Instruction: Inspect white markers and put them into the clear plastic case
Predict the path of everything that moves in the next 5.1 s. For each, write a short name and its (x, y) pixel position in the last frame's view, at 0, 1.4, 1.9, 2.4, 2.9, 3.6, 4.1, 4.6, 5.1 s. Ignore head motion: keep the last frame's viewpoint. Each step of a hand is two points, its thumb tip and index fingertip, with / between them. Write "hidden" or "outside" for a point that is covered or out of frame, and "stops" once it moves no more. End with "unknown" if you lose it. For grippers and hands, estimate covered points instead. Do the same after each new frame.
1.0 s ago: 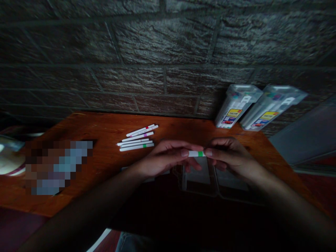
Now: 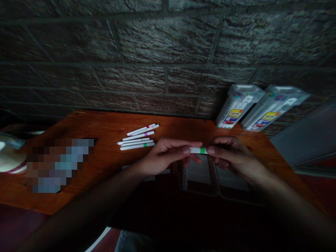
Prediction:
left hand: (191, 150)/(202, 143) (194, 156)/(203, 146) (192, 146)/(198, 143) (193, 151)/(199, 143) (192, 149)/(198, 145) (193, 152)/(195, 150) (194, 155)/(194, 151) stops
right hand: (205, 150)/(211, 155) (203, 154)/(210, 155) (201, 148)/(205, 151) (203, 148)/(206, 150) (201, 149)/(205, 151) (199, 150)/(204, 152) (199, 153)/(203, 153) stops

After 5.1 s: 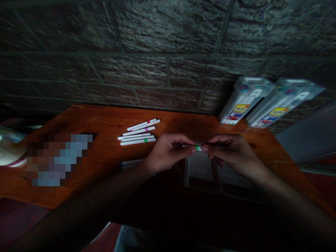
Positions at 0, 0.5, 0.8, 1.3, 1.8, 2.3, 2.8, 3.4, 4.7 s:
white marker with green band: (208, 148) (207, 150) (207, 150) (204, 149) (199, 144) (194, 138) (192, 136) (193, 135) (205, 131)
left hand: (198, 150)/(196, 149) (197, 152)/(198, 151) (198, 153)/(200, 152) (198, 149)/(197, 148) (191, 138)/(190, 140) (184, 132)/(184, 133) (182, 129)/(183, 130) (182, 128)/(182, 129) (184, 132)/(193, 126)
right hand: (201, 149)/(204, 150) (197, 155)/(197, 154) (198, 153)/(198, 155) (199, 153)/(198, 149) (202, 147)/(201, 147) (208, 142)/(205, 141) (212, 138)/(206, 134) (217, 140)/(209, 133) (219, 127)/(219, 129)

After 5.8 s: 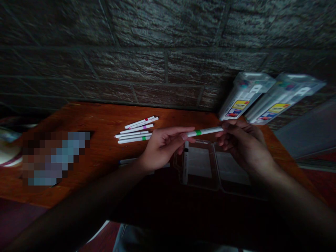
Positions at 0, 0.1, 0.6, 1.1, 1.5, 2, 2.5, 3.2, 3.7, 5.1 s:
white marker with green band: (207, 131) (206, 132) (203, 135) (205, 143) (206, 144) (208, 144) (204, 142) (199, 134) (197, 132) (199, 131)
left hand: (189, 136)/(197, 128) (188, 135)/(195, 128) (190, 137)/(190, 133) (195, 144)/(194, 143) (195, 147)/(196, 145) (199, 150)/(197, 145) (195, 142)/(193, 139) (189, 133)/(187, 130) (187, 127)/(185, 132) (184, 124)/(183, 130)
right hand: (220, 124)/(221, 126) (219, 126)/(220, 129) (208, 137)/(210, 136) (200, 144)/(205, 145) (199, 148)/(206, 149) (200, 146)/(206, 150) (200, 146)/(201, 145) (206, 138)/(202, 133) (213, 132)/(206, 129) (225, 131)/(213, 127)

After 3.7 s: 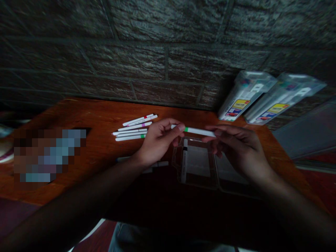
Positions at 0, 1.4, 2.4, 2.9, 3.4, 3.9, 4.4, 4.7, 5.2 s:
white marker with green band: (197, 131) (198, 130) (210, 129) (211, 131) (211, 131) (209, 131) (205, 132) (203, 132) (204, 134)
left hand: (187, 126)/(184, 131) (184, 122)/(183, 128) (191, 135)/(200, 123) (192, 135)/(202, 127) (191, 133)/(201, 129) (190, 138)/(196, 129) (190, 134)/(194, 130) (190, 136)/(192, 131) (191, 138)/(191, 133)
right hand: (213, 131)/(206, 128) (226, 130)/(213, 126) (225, 122)/(221, 123) (225, 123)/(221, 124) (225, 121)/(222, 124) (226, 122)/(222, 125) (225, 122)/(220, 125) (223, 123)/(217, 127) (211, 131)/(211, 131)

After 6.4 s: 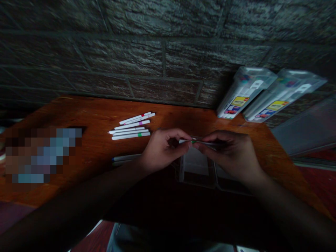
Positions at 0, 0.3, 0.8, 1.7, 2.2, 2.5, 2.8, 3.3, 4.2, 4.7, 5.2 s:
white marker with green band: (204, 143) (203, 142) (200, 139) (193, 132) (191, 128) (191, 127) (190, 126) (191, 126) (196, 122) (202, 123) (204, 123)
left hand: (193, 144)/(192, 143) (192, 140)/(192, 139) (190, 137)/(190, 135) (181, 127)/(182, 127) (177, 123)/(177, 122) (177, 122)/(176, 121) (176, 121)/(176, 121) (175, 121)/(175, 121) (178, 121)/(183, 118) (181, 125)/(189, 118) (181, 127)/(192, 119)
right hand: (196, 146)/(199, 145) (196, 145)/(198, 141) (199, 140)/(200, 137) (207, 134)/(206, 132) (212, 131)/(210, 125) (217, 129)/(210, 122) (217, 131)/(210, 121) (215, 135)/(211, 121) (218, 123)/(214, 118) (222, 120)/(220, 119) (222, 121)/(221, 121)

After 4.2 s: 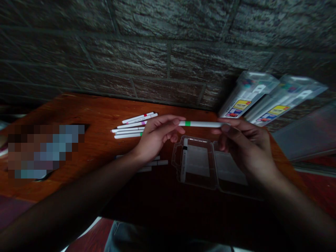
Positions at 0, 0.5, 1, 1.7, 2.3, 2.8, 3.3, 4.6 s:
white marker with green band: (200, 124) (205, 124) (207, 125) (206, 127) (205, 127) (206, 128) (205, 128) (205, 140)
left hand: (182, 121)/(186, 119) (185, 126)/(193, 119) (185, 128)/(195, 120) (188, 129)/(195, 124) (180, 129)/(194, 124) (185, 129)/(195, 124) (188, 130)/(194, 125) (195, 141)/(195, 140)
right hand: (221, 125)/(217, 121) (225, 122)/(223, 121) (224, 123)/(224, 124) (226, 124)/(225, 122) (226, 124)/(225, 122) (226, 124)/(224, 122) (226, 123)/(224, 122) (202, 142)/(206, 142)

